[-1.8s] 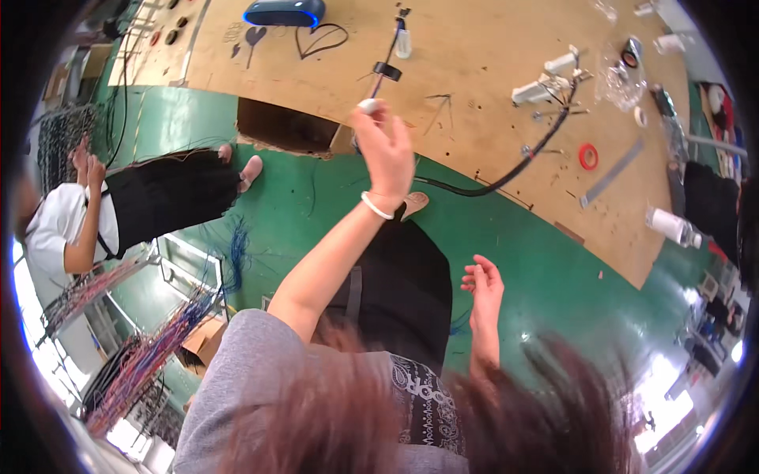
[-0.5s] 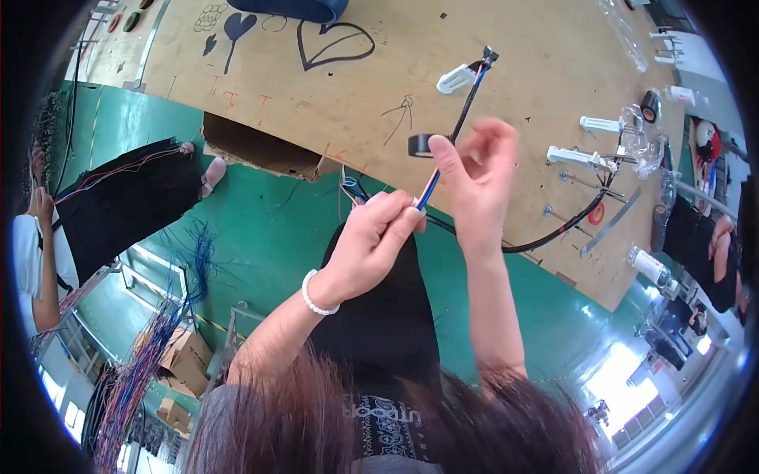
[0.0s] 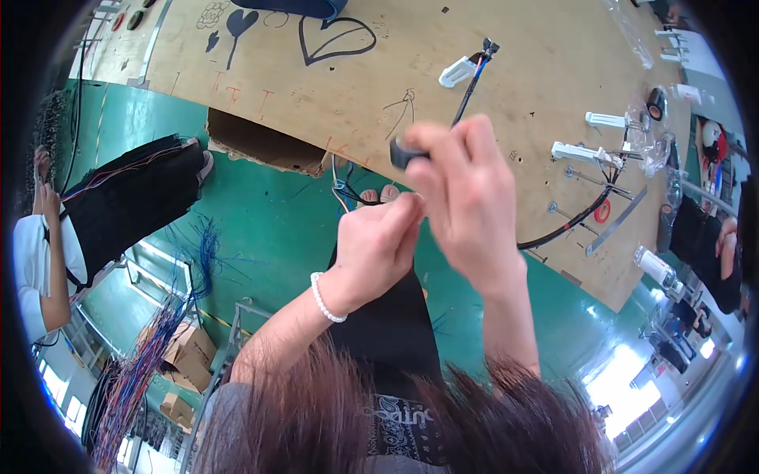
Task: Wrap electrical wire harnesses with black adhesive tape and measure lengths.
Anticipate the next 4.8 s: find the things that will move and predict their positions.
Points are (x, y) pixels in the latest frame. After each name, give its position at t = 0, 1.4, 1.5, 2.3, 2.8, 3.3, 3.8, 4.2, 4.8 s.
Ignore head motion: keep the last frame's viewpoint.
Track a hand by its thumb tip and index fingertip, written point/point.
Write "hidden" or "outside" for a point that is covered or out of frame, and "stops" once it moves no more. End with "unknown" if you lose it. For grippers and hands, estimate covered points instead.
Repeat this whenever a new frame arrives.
black tape roll: (407, 153) (408, 184) (432, 207) (400, 210) (405, 261) (429, 277) (423, 295) (391, 273) (383, 277)
branched wire harness: (420, 206) (412, 240) (407, 241) (414, 266) (422, 229) (397, 305) (394, 311) (392, 310) (372, 303)
left hand: (420, 213)/(419, 212) (407, 250)/(406, 252) (404, 254)/(403, 254) (411, 280)/(408, 278) (400, 287)/(406, 281) (393, 317)/(391, 318) (389, 322)/(389, 320) (389, 322)/(390, 326) (386, 324)/(384, 323)
right hand: (420, 169)/(438, 150) (430, 169)/(412, 165) (445, 191)/(426, 187) (414, 234)/(427, 222) (394, 276)/(419, 259) (402, 276)/(423, 273) (402, 299)/(415, 273) (415, 260)/(379, 245) (397, 291)/(396, 269)

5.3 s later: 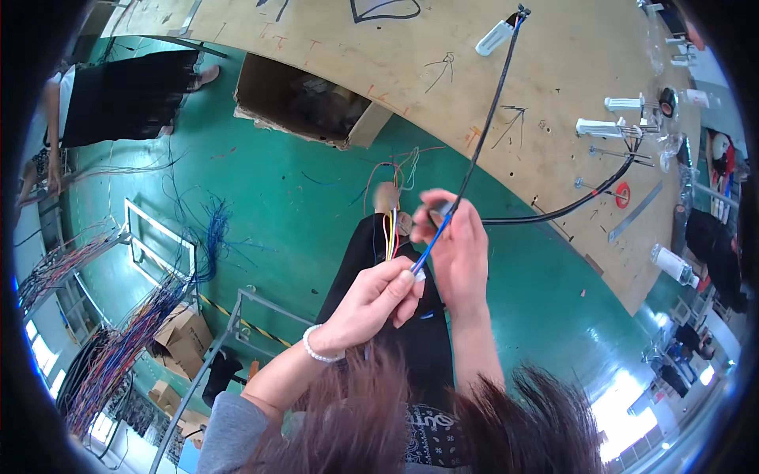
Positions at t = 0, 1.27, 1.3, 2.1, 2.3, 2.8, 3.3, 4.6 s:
black tape roll: (440, 218) (425, 275) (417, 253) (410, 265) (414, 256) (408, 264) (404, 276) (398, 310)
branched wire harness: (416, 269) (426, 297) (427, 295) (421, 302) (421, 305) (417, 301) (416, 302) (388, 307)
left hand: (411, 273)/(415, 293) (425, 307)/(418, 313) (425, 309)/(418, 315) (412, 311)/(408, 321) (414, 315)/(407, 333) (416, 317)/(412, 328) (416, 315)/(411, 319) (382, 324)/(381, 321)
right hand: (459, 208)/(439, 212) (426, 289)/(429, 273) (429, 276)/(435, 261) (435, 264)/(445, 251) (441, 254)/(422, 249) (416, 267)/(426, 246) (413, 284)/(428, 266) (393, 306)/(397, 311)

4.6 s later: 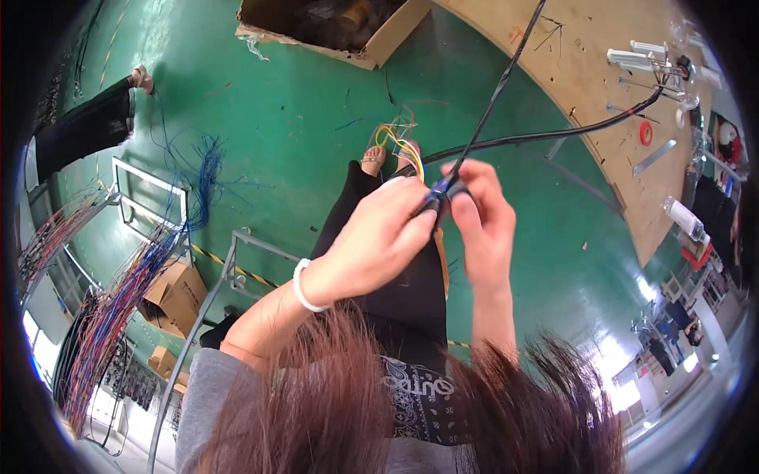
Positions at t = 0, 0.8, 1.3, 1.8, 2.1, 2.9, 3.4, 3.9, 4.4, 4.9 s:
black tape roll: (455, 193) (453, 202) (448, 173) (440, 165) (442, 176) (472, 186) (442, 175) (431, 169) stops
branched wire harness: (439, 193) (439, 196) (456, 209) (444, 224) (446, 233) (470, 215) (462, 203) (458, 196) (464, 197) (458, 186)
left hand: (431, 216)/(427, 214) (437, 215)/(424, 216) (456, 248)/(459, 203) (430, 212)/(468, 219) (433, 196)/(475, 212) (448, 195)/(484, 208) (453, 210)/(484, 208) (450, 205)/(477, 200) (461, 212)/(473, 212) (425, 187)/(472, 195)
right hand: (453, 185)/(451, 197) (484, 195)/(454, 199) (504, 193)/(497, 155) (437, 251)/(444, 218) (444, 249)/(434, 223) (551, 171)/(526, 169) (546, 164)/(523, 152) (498, 107)/(488, 116) (493, 109)/(503, 129) (479, 98)/(481, 124)

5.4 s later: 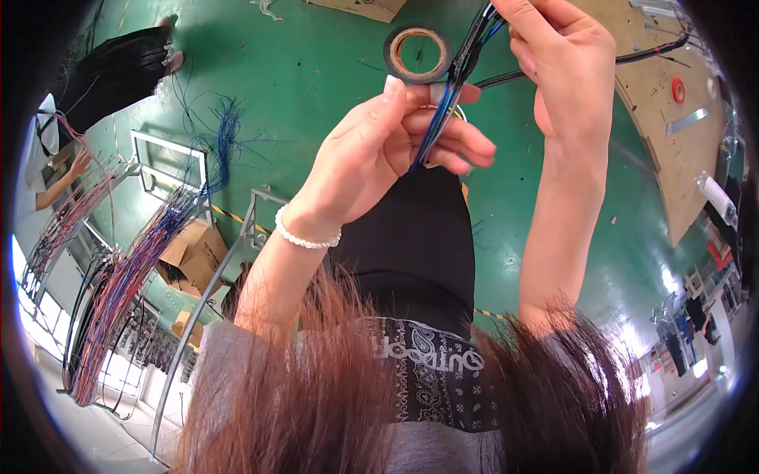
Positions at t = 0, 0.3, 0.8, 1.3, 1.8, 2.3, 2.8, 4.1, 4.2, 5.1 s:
black tape roll: (417, 55) (417, 52) (425, 57) (437, 69) (441, 78) (454, 148) (402, 62) (399, 94) (408, 81) (438, 88)
branched wire harness: (452, 90) (446, 86) (442, 86) (443, 93) (428, 89) (439, 97) (438, 88) (453, 90) (443, 87) (455, 98)
left hand: (405, 76)/(468, 92) (438, 107)/(455, 114) (434, 97)/(450, 116) (430, 98)/(444, 132) (416, 89)/(429, 130) (429, 122)/(422, 112) (423, 95)/(438, 131) (434, 115)/(423, 142) (427, 108)/(428, 140) (432, 96)/(443, 147)
right hand: outside/(498, 11) outside/(500, 20) outside (487, 42)/(496, 12) (434, 108)/(450, 62) (420, 169)/(460, 159) (502, 97)/(512, 71) (463, 89)/(447, 59) (449, 102)/(436, 56) (480, 52)/(478, 29)

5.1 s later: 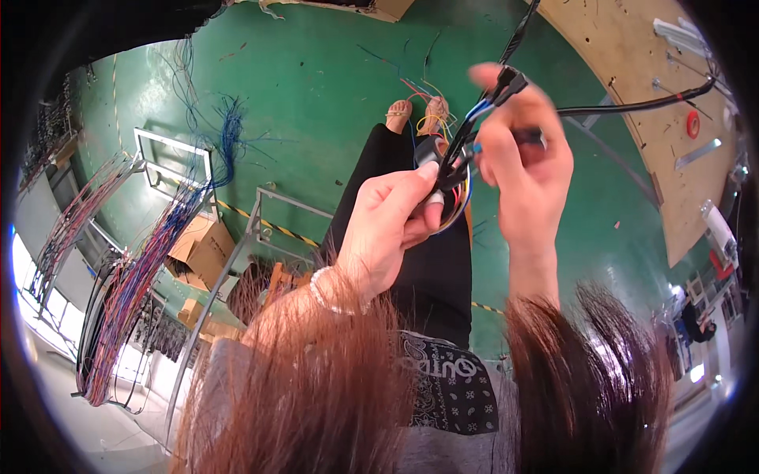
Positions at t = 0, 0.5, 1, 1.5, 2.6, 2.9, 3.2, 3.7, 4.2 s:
black tape roll: (432, 155) (436, 153) (440, 166) (438, 174) (405, 188) (440, 253) (393, 201) (428, 274) (402, 239)
branched wire harness: (447, 174) (455, 183) (437, 211) (433, 213) (436, 215) (432, 209) (429, 212) (438, 223) (415, 220)
left hand: (426, 165)/(433, 219) (403, 188)/(465, 216) (413, 238)/(429, 253) (418, 245)/(428, 263) (431, 241)/(417, 239) (418, 234)/(412, 229) (418, 233)/(412, 230) (413, 248)/(416, 240) (403, 262)/(399, 251)
right hand: (478, 129)/(480, 89) (510, 112)/(473, 137) (515, 95)/(473, 135) (510, 128)/(453, 115) (444, 183)/(405, 160) (420, 265)/(429, 227) (432, 198)/(434, 171) (421, 297)/(434, 283) (404, 244)/(406, 224)

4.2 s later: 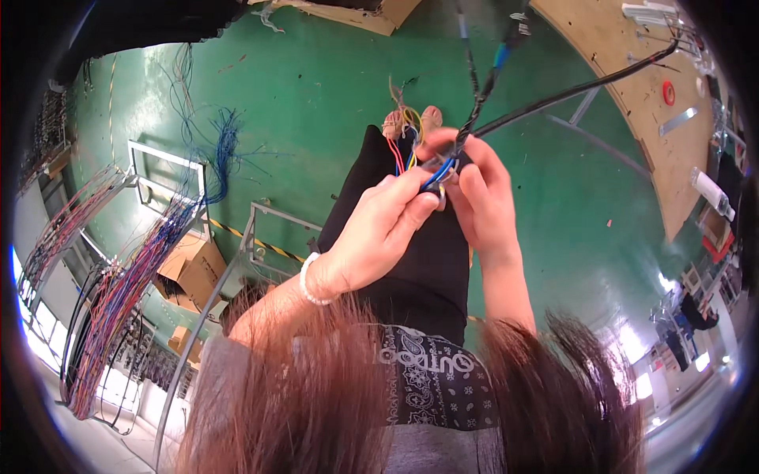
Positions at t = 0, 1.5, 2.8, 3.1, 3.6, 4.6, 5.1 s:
black tape roll: (446, 166) (404, 174) (440, 158) (448, 163) (441, 172) (423, 196) (410, 152)
branched wire harness: (448, 165) (450, 158) (449, 176) (465, 184) (475, 188) (464, 157) (440, 182)
left hand: (438, 209)/(432, 199) (421, 208)/(435, 193) (450, 196)/(434, 193) (449, 195)/(440, 188) (461, 202)/(458, 173) (450, 227)/(446, 224) (425, 181)/(420, 227)
right hand: (451, 164)/(446, 156) (421, 226)/(431, 185) (447, 197)/(454, 162) (461, 235)/(455, 229) (534, 166)/(542, 158) (411, 226)/(440, 209) (424, 180)/(433, 134)

